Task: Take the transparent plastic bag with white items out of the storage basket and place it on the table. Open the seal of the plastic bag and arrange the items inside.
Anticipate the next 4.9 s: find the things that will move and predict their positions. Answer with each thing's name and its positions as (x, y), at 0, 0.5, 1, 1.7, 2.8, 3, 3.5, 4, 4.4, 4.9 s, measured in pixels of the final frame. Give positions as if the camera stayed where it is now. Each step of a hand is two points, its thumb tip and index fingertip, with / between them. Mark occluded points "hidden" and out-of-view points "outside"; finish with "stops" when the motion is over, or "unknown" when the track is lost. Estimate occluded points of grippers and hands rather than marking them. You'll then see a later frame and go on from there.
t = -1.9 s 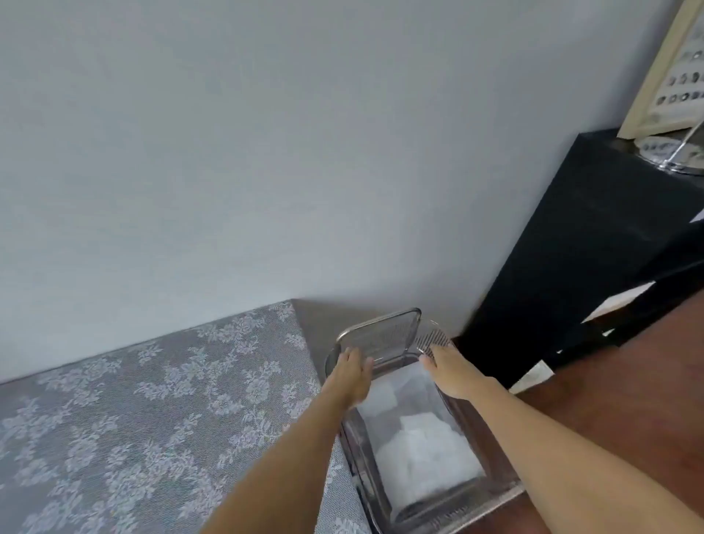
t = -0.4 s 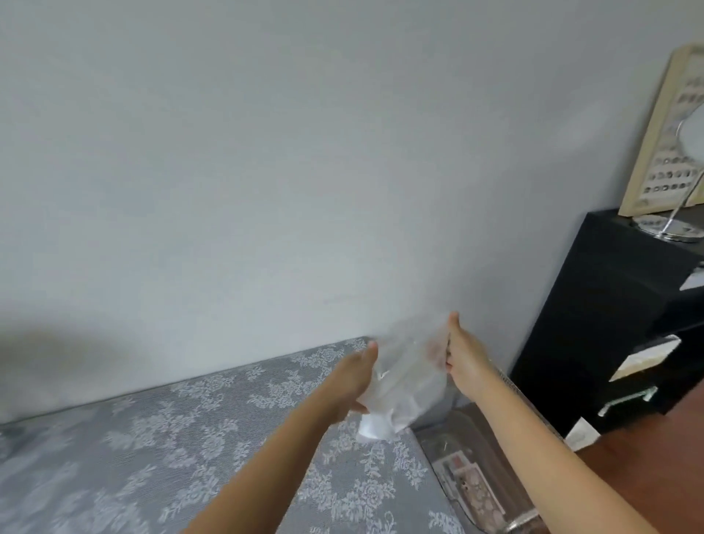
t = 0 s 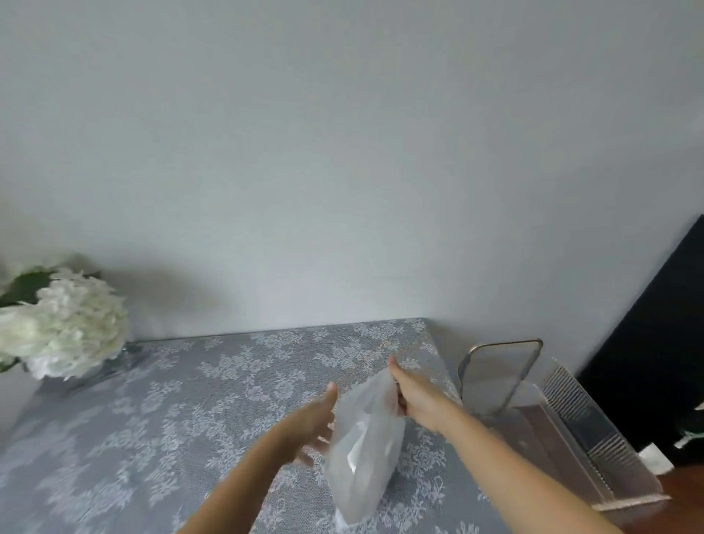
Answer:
transparent zip bag with white pads: (364, 446) (352, 453) (350, 439) (345, 425) (351, 407) (353, 409) (348, 410) (324, 411) (329, 422) (335, 421)
left hand: (333, 381)/(353, 423) (350, 388)/(353, 395) (348, 368)/(339, 370) (329, 350)/(320, 367) (332, 427)/(329, 414) (337, 413)/(333, 414) (353, 421)/(351, 425) (258, 418)/(263, 408) (251, 387)/(252, 380) (335, 435)/(283, 394)
right hand: (387, 357)/(383, 390) (371, 372)/(373, 400) (360, 371)/(375, 371) (361, 385)/(369, 391) (361, 416)/(363, 416) (366, 400)/(372, 406) (337, 356)/(339, 337) (370, 360)/(360, 360) (377, 369)/(357, 360) (371, 393)/(378, 401)

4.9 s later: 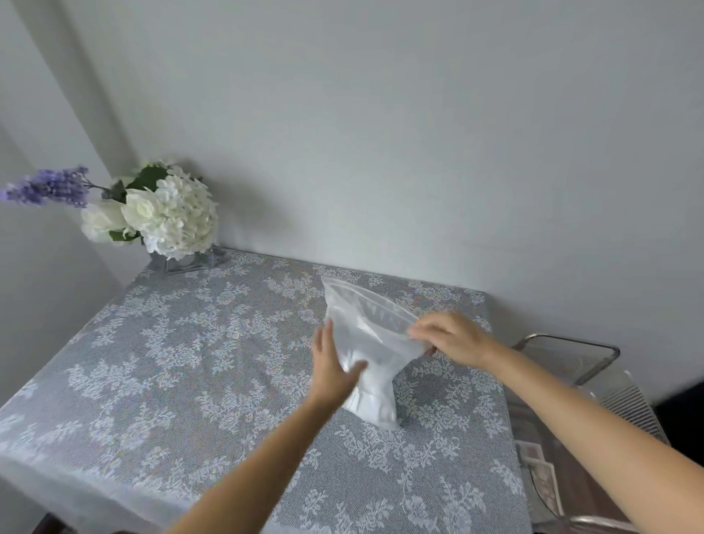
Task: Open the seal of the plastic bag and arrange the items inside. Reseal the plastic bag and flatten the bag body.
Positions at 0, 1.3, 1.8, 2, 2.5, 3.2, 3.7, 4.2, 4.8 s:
transparent zip bag with white pads: (371, 351) (397, 325) (367, 326) (376, 326) (377, 336) (415, 353) stops
left hand: (369, 364)/(330, 316) (361, 375)/(364, 371) (328, 359)/(350, 366) (354, 373)/(358, 370) (340, 377)/(358, 389) (396, 361)/(393, 328) (380, 318)/(367, 315) (362, 302)/(362, 293) (365, 299)/(363, 297)
right hand: (411, 337)/(416, 347) (416, 196)/(414, 230) (424, 262)/(435, 278) (443, 235)/(459, 261) (427, 281)/(454, 294) (374, 323)/(387, 327) (472, 334)/(481, 327) (485, 316)/(490, 302) (484, 311)/(492, 309)

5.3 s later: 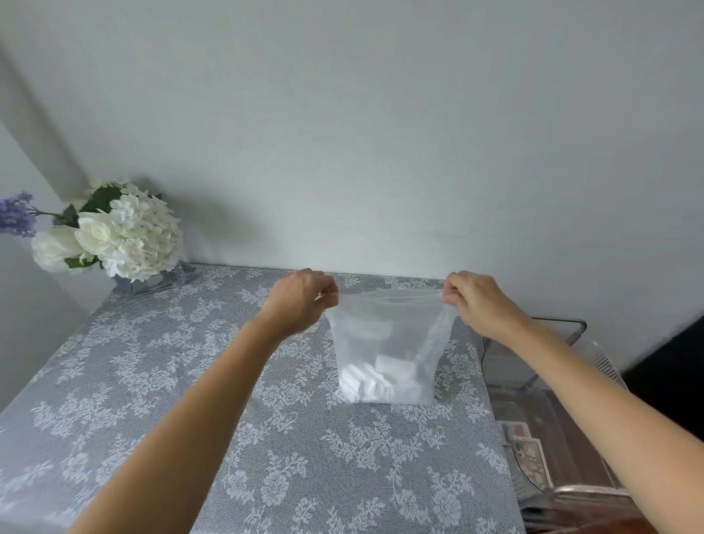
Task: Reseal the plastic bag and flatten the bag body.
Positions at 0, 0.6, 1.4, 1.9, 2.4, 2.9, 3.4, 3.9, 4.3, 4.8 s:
transparent zip bag with white pads: (389, 348) (388, 349) (390, 348) (388, 349) (387, 351) (386, 352) (386, 352) (388, 352) (385, 349) (386, 399)
left hand: (336, 294)/(334, 294) (335, 307)/(332, 302) (347, 304)/(344, 302) (353, 305)/(349, 302) (361, 306)/(358, 303) (373, 309)/(366, 305) (382, 307)/(375, 303) (390, 300)/(383, 299) (355, 378)/(339, 330) (345, 412)/(340, 427)
right hand: (445, 294)/(450, 299) (442, 310)/(445, 301) (441, 302)/(445, 301) (431, 304)/(433, 302) (421, 313)/(426, 309) (413, 314)/(415, 309) (404, 312)/(409, 308) (404, 308)/(409, 306) (425, 328)/(432, 326) (417, 321)/(426, 333)

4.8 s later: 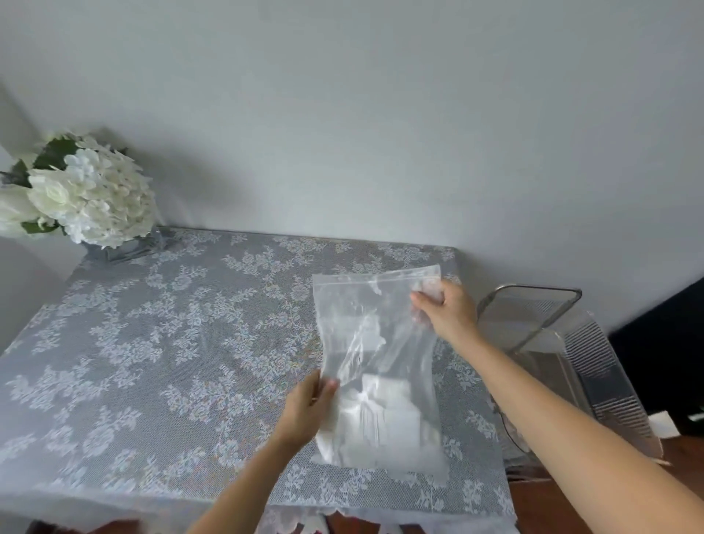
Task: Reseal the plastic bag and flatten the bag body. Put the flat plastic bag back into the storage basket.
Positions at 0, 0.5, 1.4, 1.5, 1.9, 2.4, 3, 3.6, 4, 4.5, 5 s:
transparent zip bag with white pads: (378, 372) (365, 405) stops
left hand: (337, 385)/(332, 400) (354, 387)/(337, 358) (359, 363)/(345, 337) (354, 363)/(340, 339) (352, 360)/(338, 339) (364, 349)/(352, 326) (339, 348)/(319, 328) (346, 345)/(336, 324) (334, 346)/(320, 326) (307, 358)/(294, 353) (316, 399)/(316, 403)
right hand: (413, 293)/(422, 305) (376, 381)/(397, 354) (376, 358)/(389, 334) (376, 360)/(390, 336) (377, 353)/(387, 333) (379, 350)/(384, 329) (381, 351)/(394, 329) (372, 346)/(374, 323) (393, 344)/(400, 322) (406, 368)/(422, 359) (411, 401)/(420, 413)

